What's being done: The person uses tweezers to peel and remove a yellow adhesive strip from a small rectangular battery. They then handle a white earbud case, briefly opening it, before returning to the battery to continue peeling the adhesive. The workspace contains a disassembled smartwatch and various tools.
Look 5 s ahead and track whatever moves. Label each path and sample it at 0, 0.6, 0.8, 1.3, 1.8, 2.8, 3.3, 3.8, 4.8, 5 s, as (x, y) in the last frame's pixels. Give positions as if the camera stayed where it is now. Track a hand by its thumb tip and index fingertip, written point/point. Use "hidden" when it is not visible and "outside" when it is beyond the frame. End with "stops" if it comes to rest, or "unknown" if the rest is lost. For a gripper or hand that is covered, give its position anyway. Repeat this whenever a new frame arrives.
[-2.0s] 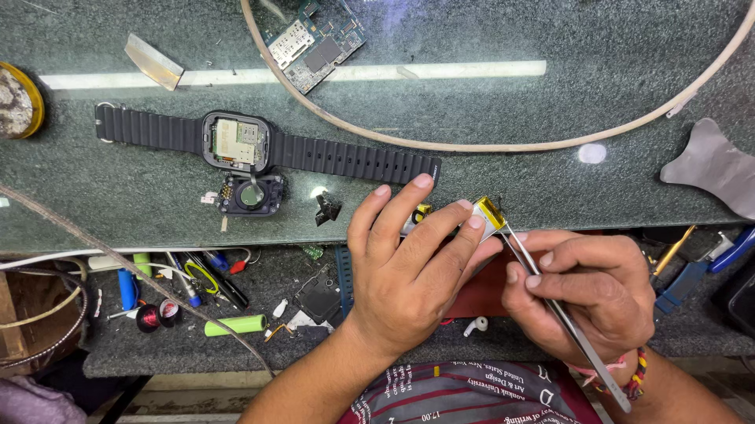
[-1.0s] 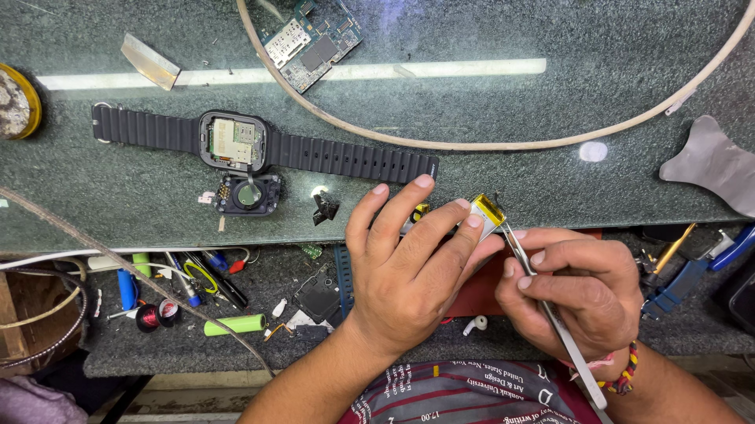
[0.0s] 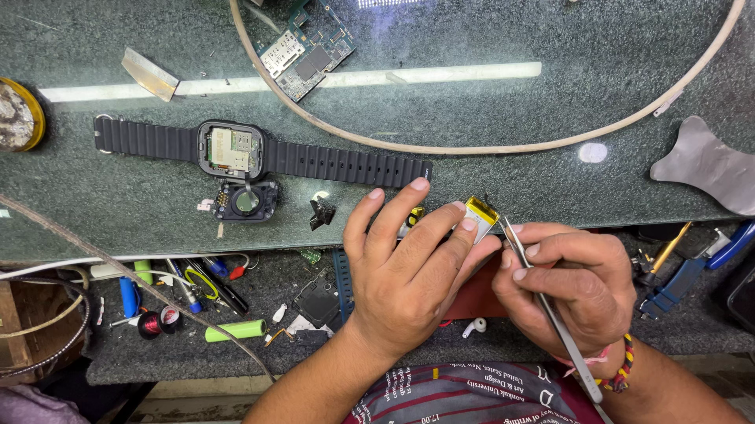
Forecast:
steel tweezers: (551, 310) (584, 299) (592, 294) (589, 294) (585, 295) (610, 293) (581, 303) (618, 285) (576, 282) (584, 278)
silver battery with yellow tape: (477, 219) (481, 216) (480, 217) (479, 218) (479, 219) (474, 221) (475, 216) (487, 229) (493, 245) (489, 241)
left hand: (494, 246)/(472, 226) (488, 245)/(476, 221) (484, 243)/(476, 217) (482, 242)/(476, 215) (482, 244)/(476, 216) (473, 244)/(428, 201) (478, 245)/(461, 209) (491, 253)/(476, 232) (485, 257)/(478, 236) (489, 258)/(479, 223)
right hand: (497, 256)/(526, 270) (520, 251)/(558, 259) (527, 253)/(563, 262) (523, 259)/(557, 267) (520, 260)/(555, 270) (551, 267)/(594, 254) (523, 263)/(558, 254) (564, 248)/(594, 238) (499, 262)/(532, 246) (513, 257)/(539, 238)

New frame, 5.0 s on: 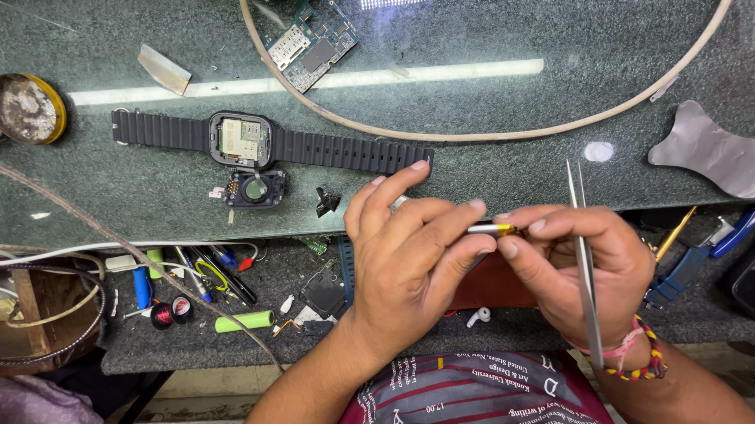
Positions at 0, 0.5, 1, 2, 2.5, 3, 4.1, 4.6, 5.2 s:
steel tweezers: (586, 264) (621, 253) (641, 273) (571, 276) (587, 268) (610, 267) (621, 267) (576, 274) (556, 240)
silver battery with yellow tape: (491, 228) (489, 216) (487, 206) (483, 204) (483, 207) (488, 209) (484, 204) (484, 204) (489, 193)
silver battery with yellow tape and black wires: (406, 207) (406, 207) hidden hidden hidden hidden hidden hidden (419, 216)
left hand: (490, 244)/(480, 210) (487, 239)/(480, 206) (491, 229)/(477, 193) (482, 231)/(480, 187) (475, 232)/(483, 186) (485, 234)/(485, 192) (468, 241)/(450, 175) (464, 236)/(438, 165) (414, 235)/(405, 173)
right hand: (515, 245)/(541, 225) (582, 210)/(574, 205) (693, 267)/(602, 220) (510, 232)/(549, 239) (525, 228)/(564, 223) (553, 231)/(584, 220) (551, 238)/(589, 234) (507, 250)/(521, 233) (482, 229)/(496, 202)

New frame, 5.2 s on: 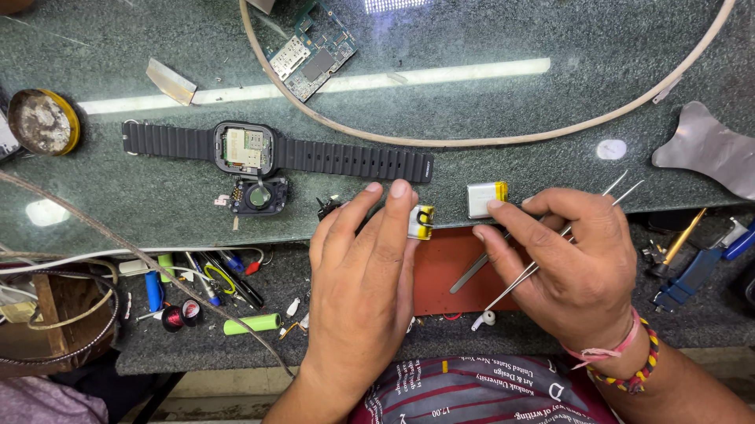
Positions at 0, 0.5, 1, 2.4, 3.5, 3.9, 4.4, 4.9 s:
steel tweezers: (557, 245) (558, 241) (554, 240) (575, 306) (585, 307) (532, 286) (543, 284) (532, 279)
silver battery with yellow tape: (487, 199) (502, 176) stops
silver battery with yellow tape and black wires: (416, 223) (438, 223) (451, 229) (459, 242) (461, 246) (471, 256) (475, 245) (467, 235)
left hand: (413, 241)/(401, 181) (447, 246)/(427, 190) (456, 253)/(445, 205) (451, 243)/(454, 220) (452, 248)/(455, 224) (462, 267)/(466, 251) (471, 284)/(455, 231) (469, 264)/(462, 224)
right hand: (482, 234)/(496, 207) (466, 233)/(492, 193) (467, 240)/(504, 201) (507, 280)/(551, 283) (533, 273)/(561, 263) (467, 272)/(487, 238) (494, 282)/(486, 265) (485, 245)/(506, 247)

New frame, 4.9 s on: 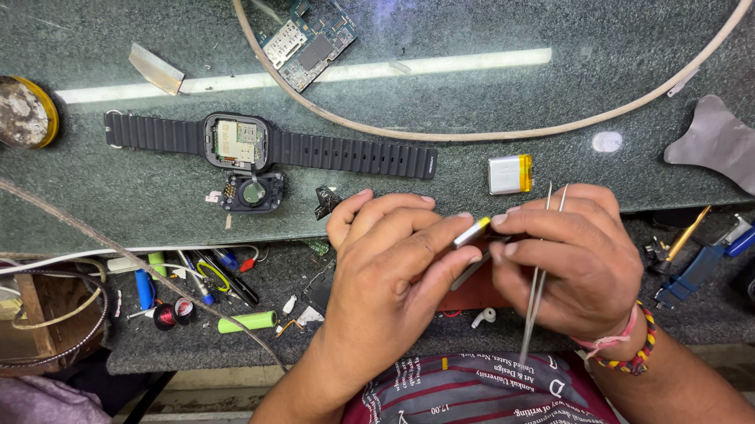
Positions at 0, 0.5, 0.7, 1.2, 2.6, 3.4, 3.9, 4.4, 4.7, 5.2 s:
steel tweezers: (538, 278) (538, 269) (545, 274) (559, 292) (602, 306) (626, 252) (645, 303) (597, 288) (587, 299) (591, 290)
silver battery with yellow tape and black wires: (472, 232) (478, 232) (477, 229) (474, 241) (467, 220) (468, 223) (464, 242) (497, 255) (496, 263) (492, 267)
left hand: (474, 261)/(467, 222) (466, 262)/(473, 228) (468, 264)/(471, 231) (463, 268)/(463, 236) (474, 250)/(456, 220) (469, 241)/(459, 199) (463, 261)/(451, 244) (486, 305)/(449, 248) (477, 285)/(463, 251) (463, 274)/(461, 240)
right hand: (489, 242)/(512, 244) (469, 249)/(501, 217) (488, 237)/(510, 212) (500, 241)/(538, 210) (542, 272)/(571, 270) (542, 233)/(598, 202) (585, 279)/(593, 248) (524, 260)/(551, 252) (513, 270)/(538, 266) (517, 264)/(539, 257)

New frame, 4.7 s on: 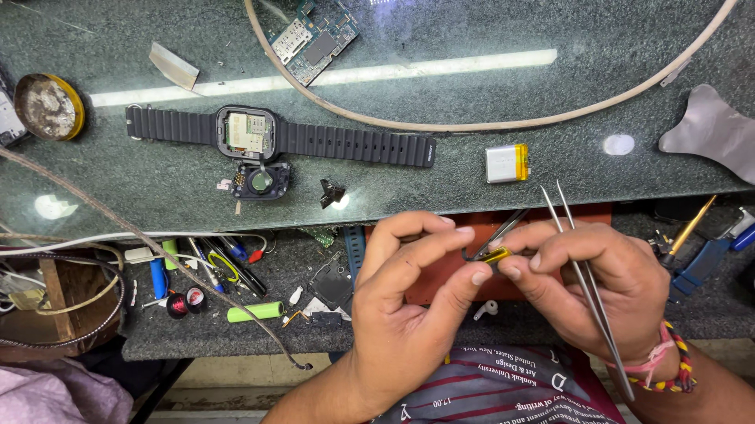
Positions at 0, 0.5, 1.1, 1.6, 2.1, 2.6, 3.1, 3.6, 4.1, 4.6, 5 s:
steel tweezers: (589, 290) (593, 281) (576, 248) (552, 239) (593, 280) (565, 276) (538, 294) (563, 281) (563, 272) stops
silver battery with yellow tape and black wires: (498, 256) (493, 258) (485, 217) (476, 208) (478, 204) (482, 201) stops
left hand: (478, 275)/(464, 241) (465, 265)/(462, 231) (473, 259)/(435, 218) (479, 235)/(463, 196) (479, 230)/(458, 194) stops
right hand: (515, 262)/(540, 258) (518, 257)/(541, 249) (504, 218)/(531, 218) (485, 215)/(517, 213) (529, 235)/(553, 231) (494, 235)/(528, 236) (478, 255)/(503, 249) (497, 233)/(533, 237) (496, 230)/(531, 233) (495, 229)/(524, 234) (499, 227)/(533, 236)

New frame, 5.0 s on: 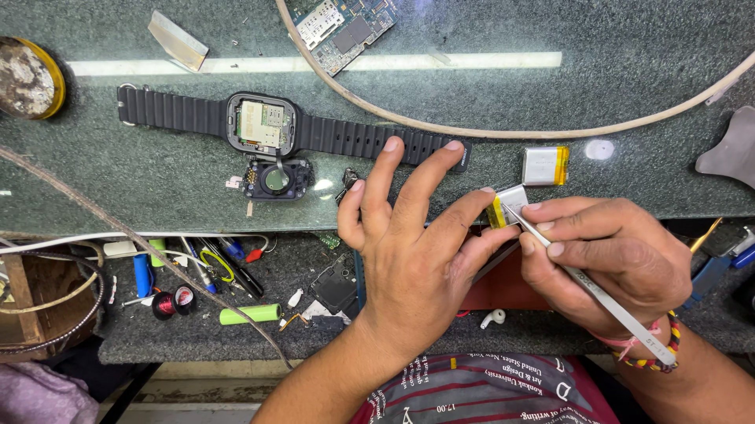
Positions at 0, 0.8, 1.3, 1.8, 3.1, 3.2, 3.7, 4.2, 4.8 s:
steel tweezers: (589, 285) (590, 287) (599, 302) (613, 302) (613, 293) (603, 295) (608, 296) (619, 295) (619, 292)
right hand: (524, 236)/(561, 248) (523, 248)/(556, 252) (528, 249)/(563, 257) (534, 253)/(569, 263) (531, 257)/(567, 259) (529, 257)/(563, 262) (530, 252)/(563, 263) (537, 251)/(571, 262) (534, 254)/(569, 260)

